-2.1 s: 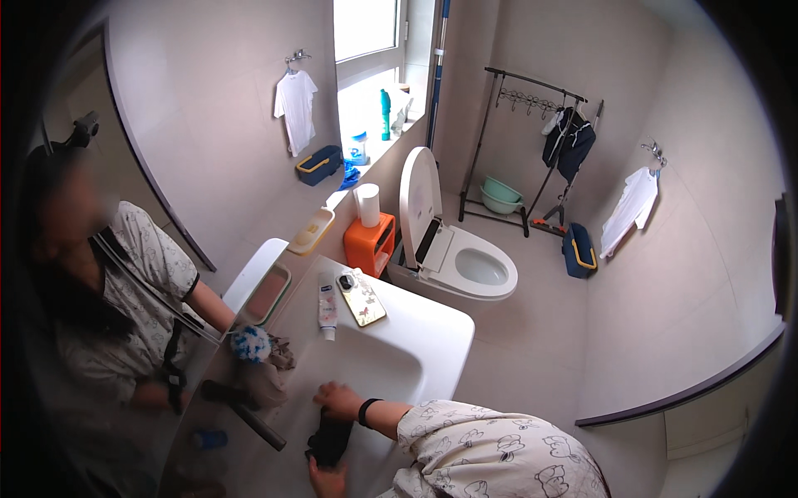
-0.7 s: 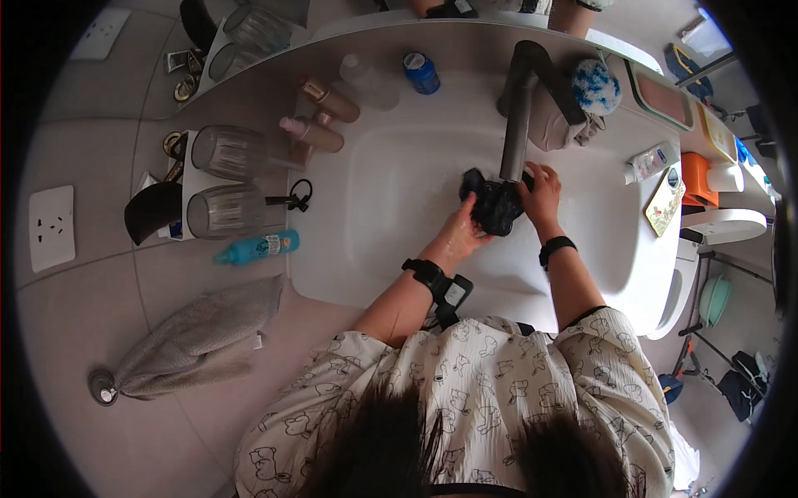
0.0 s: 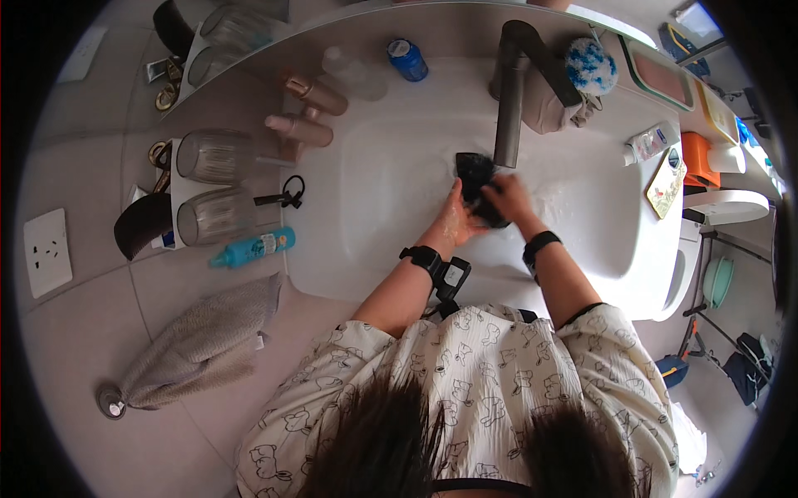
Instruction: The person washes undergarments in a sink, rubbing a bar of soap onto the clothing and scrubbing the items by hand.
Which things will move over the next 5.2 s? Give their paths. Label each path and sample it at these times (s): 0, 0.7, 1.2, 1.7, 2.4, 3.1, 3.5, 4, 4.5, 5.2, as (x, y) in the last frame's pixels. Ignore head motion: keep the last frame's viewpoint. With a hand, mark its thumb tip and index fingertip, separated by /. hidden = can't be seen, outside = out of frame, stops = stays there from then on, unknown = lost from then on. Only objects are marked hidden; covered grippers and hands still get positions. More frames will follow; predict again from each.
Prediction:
black underwear: (479, 189) (487, 185) (497, 197) (482, 201) (483, 198) (481, 192) (487, 177) (500, 189) (480, 191) (465, 220)
left hand: (455, 176)/(477, 190) (462, 166)/(475, 180) (477, 177)/(471, 178) (483, 173)/(492, 181) (473, 172)/(481, 178) (471, 176)/(485, 180) (447, 172)/(457, 176) (462, 201)/(462, 192) (429, 194)/(429, 187) (428, 201)/(423, 192)
right hand: (484, 188)/(492, 183) (494, 181)/(502, 167) (523, 159)/(536, 153) (492, 173)/(502, 158) (492, 169)/(500, 159) (467, 188)/(477, 178) (538, 172)/(540, 167) (506, 202)/(509, 190) (499, 217)/(513, 214) (502, 216)/(487, 204)

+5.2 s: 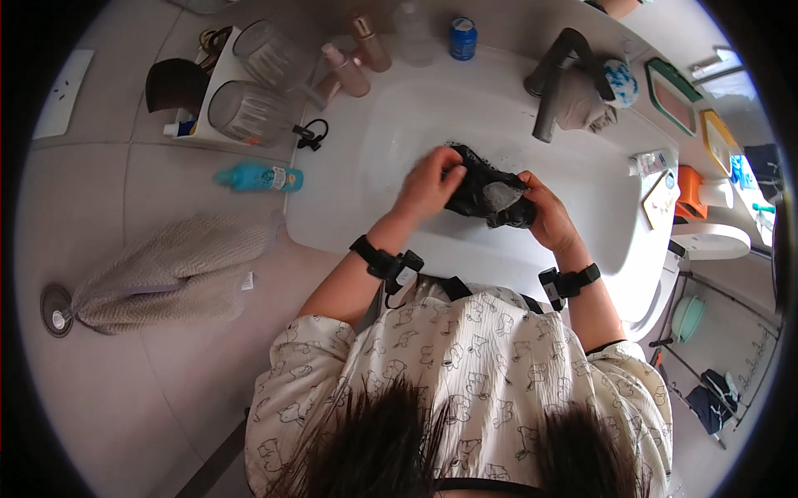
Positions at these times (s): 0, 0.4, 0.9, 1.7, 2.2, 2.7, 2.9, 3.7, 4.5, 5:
black underwear: (489, 190) (532, 201) (536, 190) (530, 178) (534, 181) (534, 189) (540, 185) (517, 197) (493, 186) (505, 192)
left hand: (456, 166)/(452, 158) (523, 173)/(526, 181) (521, 167)/(526, 179) (523, 157)/(533, 170) (533, 166)/(531, 145) (532, 183)/(527, 173) (532, 159)/(533, 169) (514, 166)/(521, 175) (477, 150)/(482, 172) (485, 164)/(489, 178)
right hand: (526, 192)/(514, 179) (558, 201)/(553, 192) (509, 195)/(518, 192) (520, 170)/(529, 168) (554, 175)/(549, 155) (561, 197)/(563, 188) (558, 185)/(561, 179) (516, 165)/(518, 170) (503, 169)/(510, 163) (516, 159)/(525, 156)

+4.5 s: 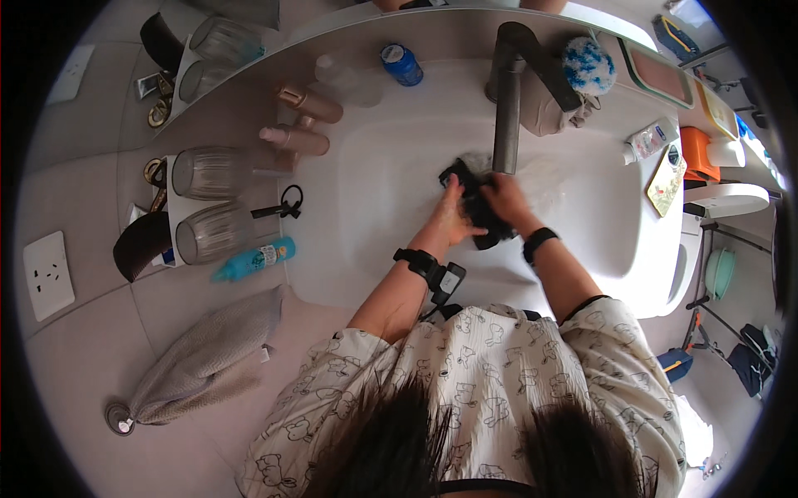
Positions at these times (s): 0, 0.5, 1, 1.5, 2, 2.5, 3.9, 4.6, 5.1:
black underwear: (479, 204) (493, 208) (487, 207) (441, 186) (458, 204) (470, 219) (436, 185) (452, 194) (450, 194)
left hand: (451, 174)/(466, 190) (464, 184)/(475, 194) (465, 177)/(478, 183) (451, 185)/(471, 186) (432, 186)/(458, 187) (442, 181)/(468, 190) (433, 178)/(462, 189) (441, 181)/(464, 190) (440, 180)/(469, 189)
right hand: (485, 184)/(493, 173) (495, 171)/(505, 164) (477, 175)/(487, 167) (441, 196)/(450, 184) (427, 215)/(433, 199) (460, 202)/(467, 190) (441, 216)/(448, 205) (434, 209)/(440, 198) (441, 205)/(447, 195)

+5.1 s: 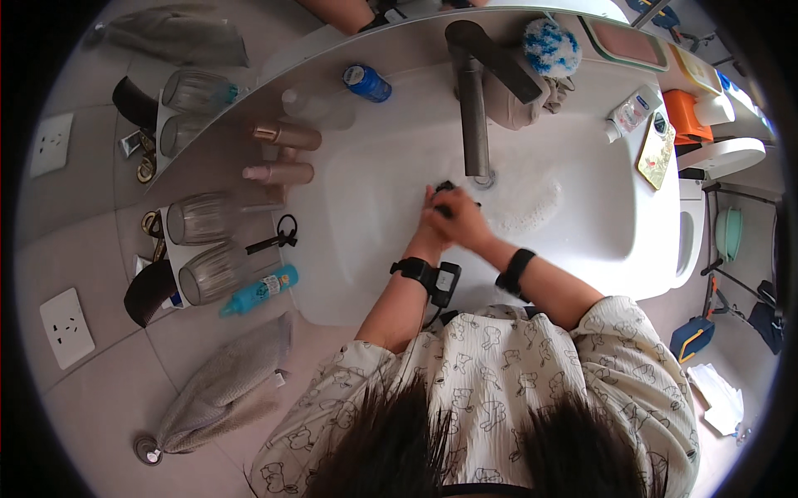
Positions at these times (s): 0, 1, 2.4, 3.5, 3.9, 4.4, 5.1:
black underwear: (445, 199) (487, 216) (485, 219) (519, 210) (513, 204) (514, 213) (513, 216)
left hand: (433, 186)/(464, 192) (483, 215)/(470, 198) (472, 214)/(479, 195) (464, 199)/(491, 206) (494, 171)/(517, 171) (494, 189)/(508, 190) (508, 200)/(529, 212)
right hand: (437, 212)/(442, 201) (523, 185)/(517, 174) (507, 211)/(492, 214) (507, 245)/(496, 229) (484, 216)/(484, 208) (506, 186)/(509, 177) (483, 212)/(496, 194)

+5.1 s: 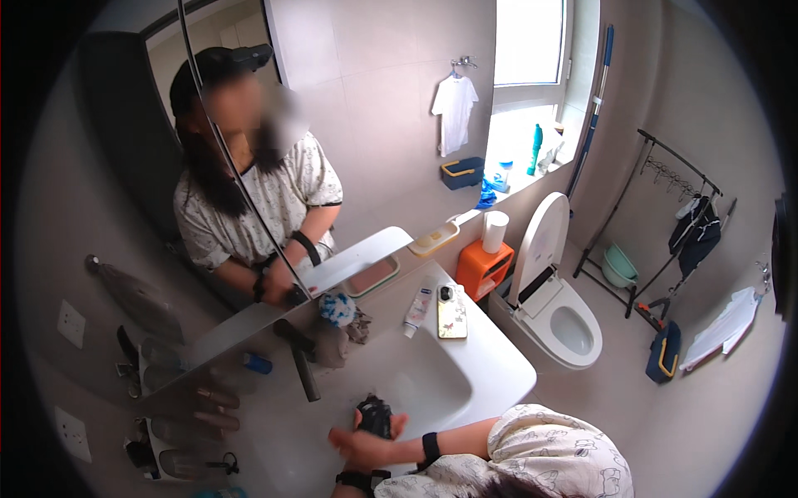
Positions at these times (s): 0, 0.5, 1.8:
black underwear: (375, 418) (346, 423) (321, 430)
left hand: (371, 410)/(392, 412) (344, 420)/(356, 406) (339, 414)/(354, 410)

